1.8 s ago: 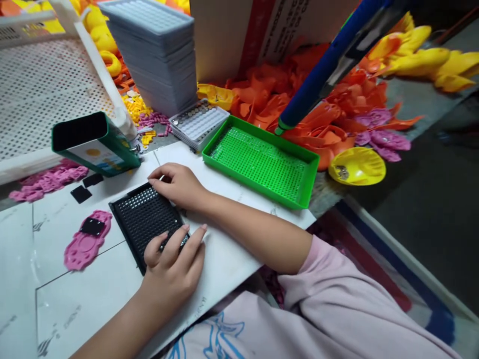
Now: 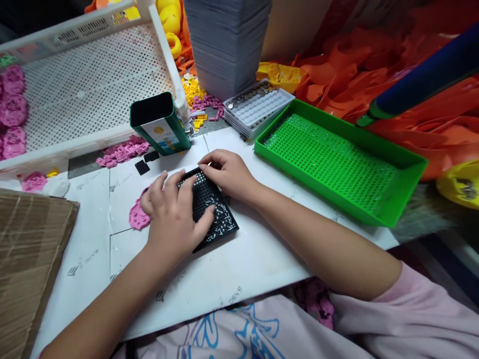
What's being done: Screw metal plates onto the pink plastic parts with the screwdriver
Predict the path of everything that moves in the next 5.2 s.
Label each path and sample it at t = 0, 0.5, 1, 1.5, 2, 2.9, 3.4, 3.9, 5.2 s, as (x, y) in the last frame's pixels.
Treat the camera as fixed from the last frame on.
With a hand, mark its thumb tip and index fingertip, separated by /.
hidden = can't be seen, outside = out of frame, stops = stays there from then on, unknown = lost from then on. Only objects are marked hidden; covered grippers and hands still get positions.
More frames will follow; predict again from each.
left hand: (207, 205)/(195, 178) (220, 208)/(199, 173) (194, 217)/(192, 196) (223, 284)/(231, 237) (196, 244)/(199, 203) (212, 247)/(211, 204) (191, 269)/(195, 225) (194, 263)/(197, 223) (192, 263)/(199, 221)

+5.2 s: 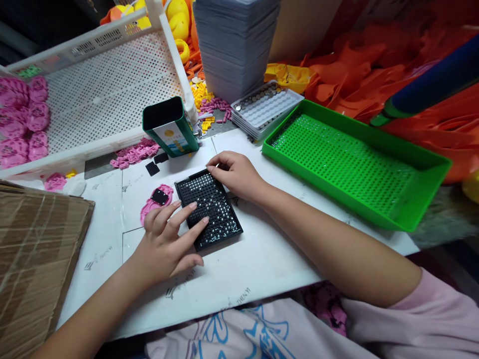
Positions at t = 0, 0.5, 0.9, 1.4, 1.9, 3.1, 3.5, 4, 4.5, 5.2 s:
left hand: (201, 261)/(208, 221) (200, 258)/(202, 228) (202, 263)/(206, 229) (214, 265)/(220, 230) (206, 266)/(214, 229) (202, 263)/(210, 235) (206, 267)/(212, 241) (202, 266)/(206, 232) (224, 249)/(224, 209) (216, 252)/(216, 208)

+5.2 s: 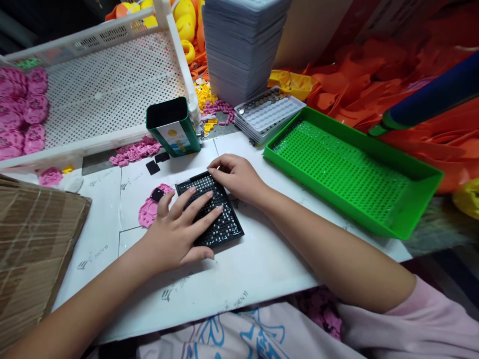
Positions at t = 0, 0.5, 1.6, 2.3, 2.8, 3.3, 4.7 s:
left hand: (215, 254)/(217, 210) (200, 250)/(202, 214) (212, 234)/(210, 211) (216, 244)/(218, 218) (212, 249)/(215, 224) (210, 250)/(213, 224) (215, 247)/(220, 222)

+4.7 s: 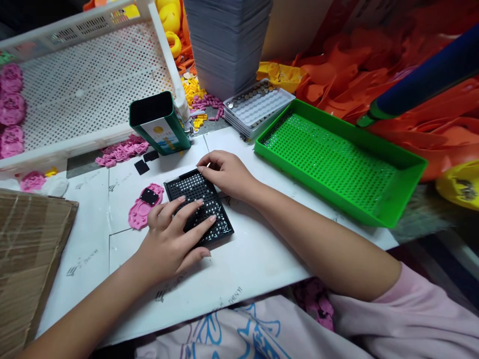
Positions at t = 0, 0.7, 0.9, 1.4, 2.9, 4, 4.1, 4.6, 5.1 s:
left hand: (207, 246)/(211, 221) (214, 232)/(212, 214) (214, 234)/(212, 213) (207, 232)/(202, 213) (210, 236)/(211, 219) (207, 233)/(208, 213) (208, 232)/(208, 212) (204, 231)/(203, 211) (202, 230)/(207, 223)

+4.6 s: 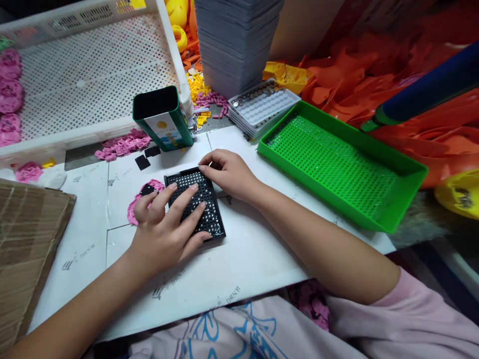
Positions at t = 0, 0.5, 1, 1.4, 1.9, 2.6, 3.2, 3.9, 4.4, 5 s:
black perforated screw tray: (195, 205) (196, 205) (195, 205) (195, 206) (194, 207) (194, 208) (196, 207) (196, 207) (197, 203) (142, 188)
left hand: (205, 229)/(205, 209) (203, 228)/(208, 221) (199, 227)/(207, 219) (201, 231)/(203, 215) (207, 244)/(208, 222) (208, 243)/(212, 227) (202, 243)/(209, 232) (203, 250)/(208, 230) (184, 241)/(169, 207) (125, 244)/(85, 171)
right hand: (201, 168)/(198, 170) (201, 169)/(198, 170) (201, 168)/(198, 170) (201, 169)/(198, 170) (201, 168)/(198, 170) (202, 170)/(199, 171) (201, 171)/(200, 171) (202, 170)/(200, 171) (208, 165)/(207, 162) (186, 177)/(195, 174)

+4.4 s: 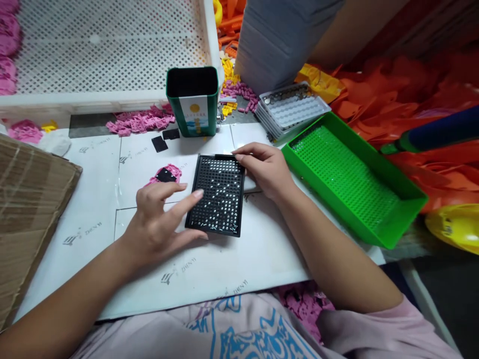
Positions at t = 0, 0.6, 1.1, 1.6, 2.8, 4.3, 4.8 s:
black perforated screw tray: (217, 194) (171, 170) (177, 173) (173, 177) (170, 202) (169, 206) (163, 204)
left hand: (202, 230)/(200, 195) (156, 227)/(109, 141) (175, 207)/(118, 147) (174, 222)/(111, 149) (162, 242)/(119, 166) (160, 246)/(114, 167) (155, 245)/(108, 166)
right hand: (236, 157)/(234, 154) (220, 166)/(223, 164) (216, 174)/(223, 165) (232, 185)/(232, 149) (200, 220)/(192, 204) (203, 227)/(197, 212) (222, 217)/(227, 197)

